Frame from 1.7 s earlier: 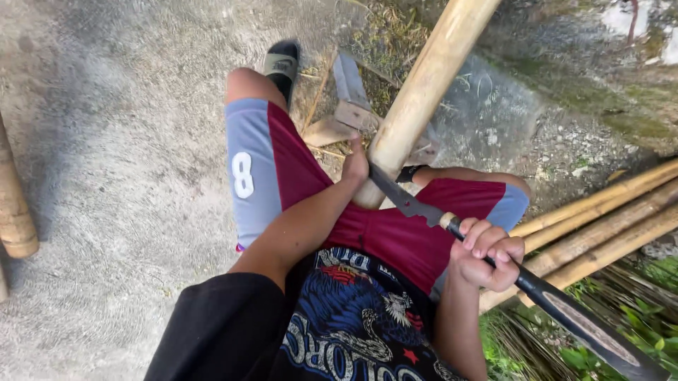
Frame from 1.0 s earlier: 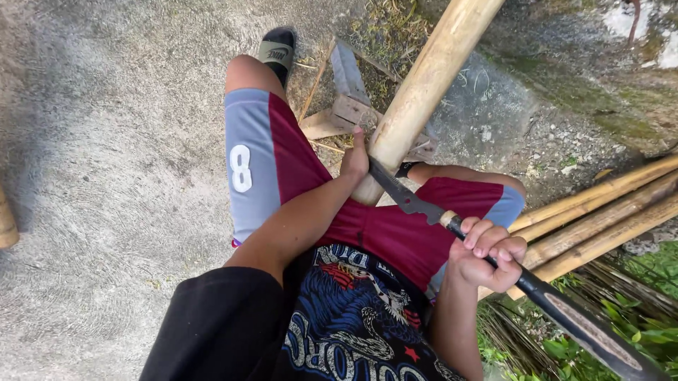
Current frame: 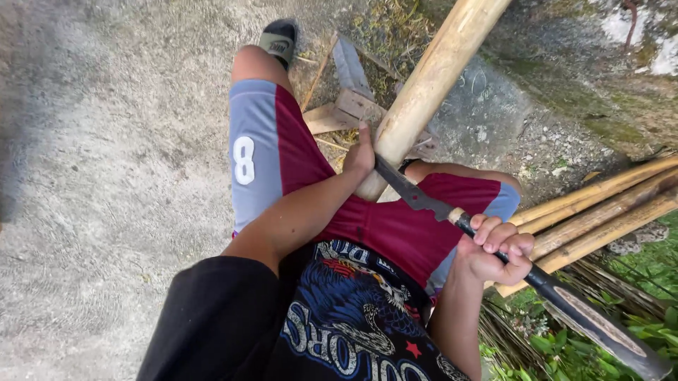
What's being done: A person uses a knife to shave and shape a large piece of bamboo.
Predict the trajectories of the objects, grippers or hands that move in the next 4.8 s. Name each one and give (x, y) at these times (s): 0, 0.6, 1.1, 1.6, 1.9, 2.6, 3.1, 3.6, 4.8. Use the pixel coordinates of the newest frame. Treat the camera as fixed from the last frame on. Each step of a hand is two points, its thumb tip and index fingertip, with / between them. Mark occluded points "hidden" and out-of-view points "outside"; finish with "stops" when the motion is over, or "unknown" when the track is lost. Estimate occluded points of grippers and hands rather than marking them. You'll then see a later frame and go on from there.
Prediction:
long knife with black handle: (464, 222) (466, 216) (463, 208) (455, 218) (450, 218) (440, 219) (445, 212) (449, 216) (460, 225)
thick pale shaved bamboo piece: (425, 90) (425, 90) (425, 90) (428, 87) (430, 86) (441, 86) (442, 93) stops
left hand: (363, 126)/(365, 152) (367, 111)/(373, 140) (372, 108)/(374, 135) (388, 138)/(376, 145) (376, 131)/(371, 147) (370, 127)/(367, 138) (366, 126)/(369, 141) (369, 119)/(369, 134) (370, 131)/(371, 156)
right hand: (519, 247)/(509, 248) (519, 243)/(509, 244) (511, 233)/(505, 233) (504, 246)/(494, 247) (493, 246)/(487, 244) (472, 248)/(469, 241) (502, 251)/(492, 253) (509, 253)/(495, 258) (523, 259)/(511, 266)

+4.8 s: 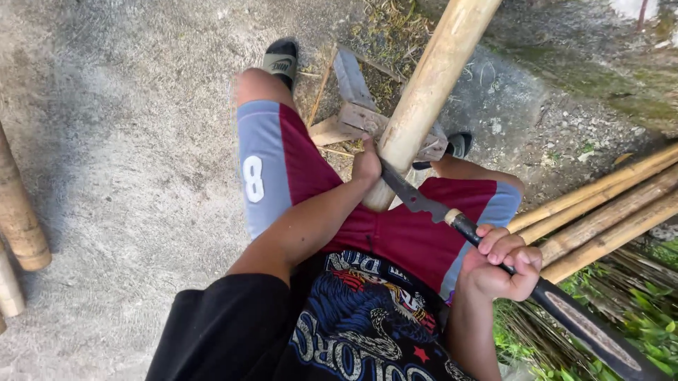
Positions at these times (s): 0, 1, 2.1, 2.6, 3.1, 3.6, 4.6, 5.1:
long knife with black handle: (462, 223) (472, 213) (480, 204) (476, 213) (475, 202) (473, 212) (478, 204) (459, 212)
left hand: (365, 136)/(370, 159) (373, 129)/(378, 152) (377, 123)/(378, 149) (367, 133)/(371, 156) (373, 126)/(376, 151) (377, 127)/(379, 146) (378, 118)/(377, 141) (421, 173)/(423, 162)
right hand: (525, 256)/(513, 263) (539, 244)/(525, 249) (553, 233)/(540, 240) (547, 238)/(529, 248) (546, 224)/(536, 231) (539, 239)/(522, 249) (547, 233)/(535, 241) (528, 231)/(515, 238)

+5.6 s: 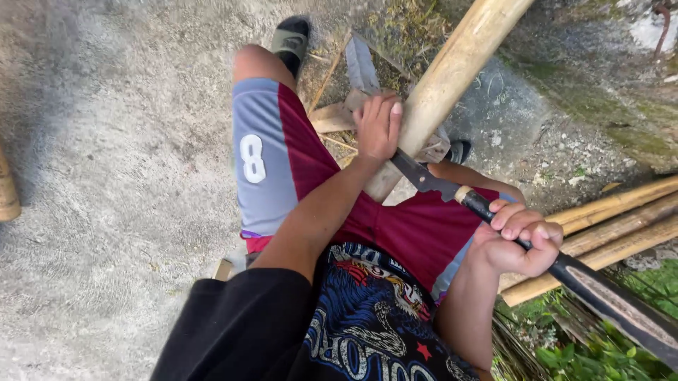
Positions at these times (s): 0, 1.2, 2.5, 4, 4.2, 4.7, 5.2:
long knife with black handle: (475, 202) (478, 189) (474, 187) (480, 176) (484, 192) stops
left hand: (392, 107)/(393, 96) (390, 97)/(398, 100) (400, 92)/(411, 87) (407, 75)/(417, 62) (408, 91)/(417, 76) (408, 89)/(418, 73) (407, 96)/(415, 81)
right hand: (546, 230)/(531, 236) (559, 213)/(538, 222) (542, 216)/(534, 216) (543, 208)/(539, 208) (556, 225)/(546, 228) (552, 228)/(541, 231) (559, 221)/(541, 228)

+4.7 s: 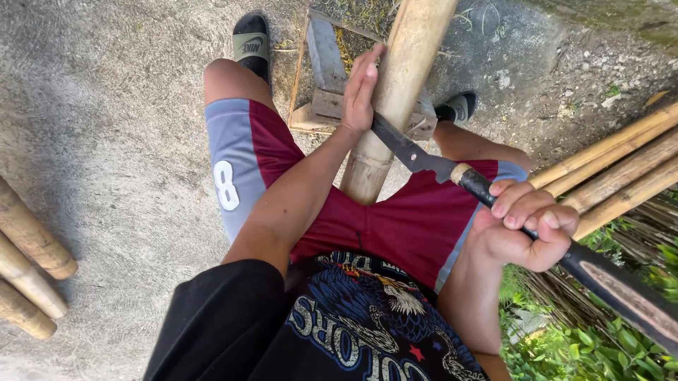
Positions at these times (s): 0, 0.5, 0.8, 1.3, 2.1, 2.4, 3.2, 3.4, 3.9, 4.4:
long knife with black handle: (474, 183) (474, 182) (472, 175) (477, 175) (477, 175) (482, 174) (490, 152) (495, 147) (503, 133) (512, 107)
left hand: (372, 73)/(380, 50) (371, 82)/(379, 60) (372, 73)/(381, 53) (372, 74)/(383, 55) (370, 75)/(378, 53) (372, 67)/(381, 48) (368, 48)/(378, 25) (372, 41)/(384, 19) (373, 32)/(390, 21) (373, 3)/outside
right hand: (554, 218)/(541, 223) (561, 211)/(540, 220) (555, 202)/(538, 209) (565, 199)/(542, 212) (568, 195)/(550, 206) (574, 197)/(560, 208) (586, 181)/(567, 187) (597, 175)/(579, 182) (610, 152)/(585, 163) (627, 124)/(598, 134)

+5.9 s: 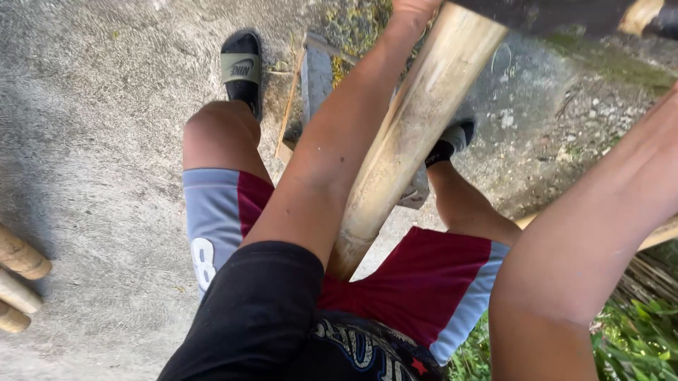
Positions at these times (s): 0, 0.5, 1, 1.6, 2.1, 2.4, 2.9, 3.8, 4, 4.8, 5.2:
long knife with black handle: (659, 18) (508, 204) (476, 240) (469, 232) (483, 218) (521, 176) (590, 50) (486, 199) (494, 182) (514, 166) (522, 165)
left hand: (424, 6)/(411, 10) (361, 103)/(369, 102) (366, 146)/(377, 135) (361, 145)/(369, 131) (365, 131)/(375, 115) (391, 73)/(400, 56) outside (372, 119)/(384, 112) (375, 95)/(387, 85) (390, 75)/(400, 67) (396, 68)/(404, 64)
right hand: outside (640, 235)/(603, 249) (583, 284)/(553, 292) (575, 271)/(545, 281) (603, 252)/(571, 266) (673, 209)/(631, 221) outside (611, 223)/(576, 240) (631, 214)/(602, 224) (664, 198)/(630, 202) (668, 195)/(625, 212)

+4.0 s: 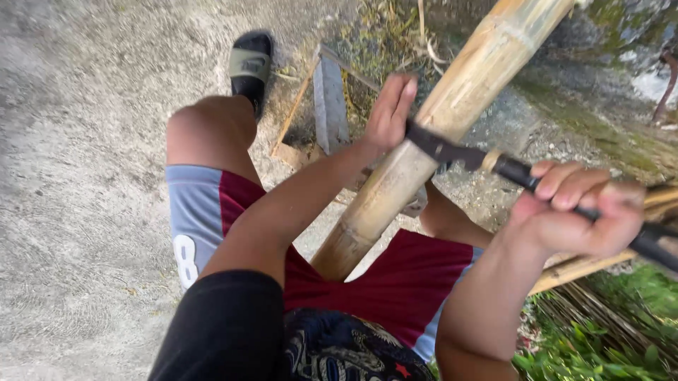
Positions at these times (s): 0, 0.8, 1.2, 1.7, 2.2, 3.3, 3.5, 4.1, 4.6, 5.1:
long knife with black handle: (511, 169) (527, 158) (534, 157) (550, 138) (572, 108) (614, 65) (599, 102) (612, 72) (514, 251) (480, 303)
thick pale shaved bamboo piece: (432, 133) (432, 133) (432, 133) (432, 133) (432, 133) (432, 133) (432, 133) (432, 133) (432, 133) (413, 159)
left hand: (409, 86)/(414, 81) (422, 72)/(427, 68) (428, 66)/(430, 66) (439, 47)/(441, 49) (447, 13)/(449, 26) outside (470, 7)/(464, 14) outside (422, 135)/(416, 124) (384, 256)/(356, 219)
right hand: (625, 195)/(602, 203) (647, 184)/(623, 186) (653, 180)/(619, 194) outside/(635, 178) outside/(661, 144) outside outside outside (602, 301)/(573, 300) (549, 348)/(527, 348)

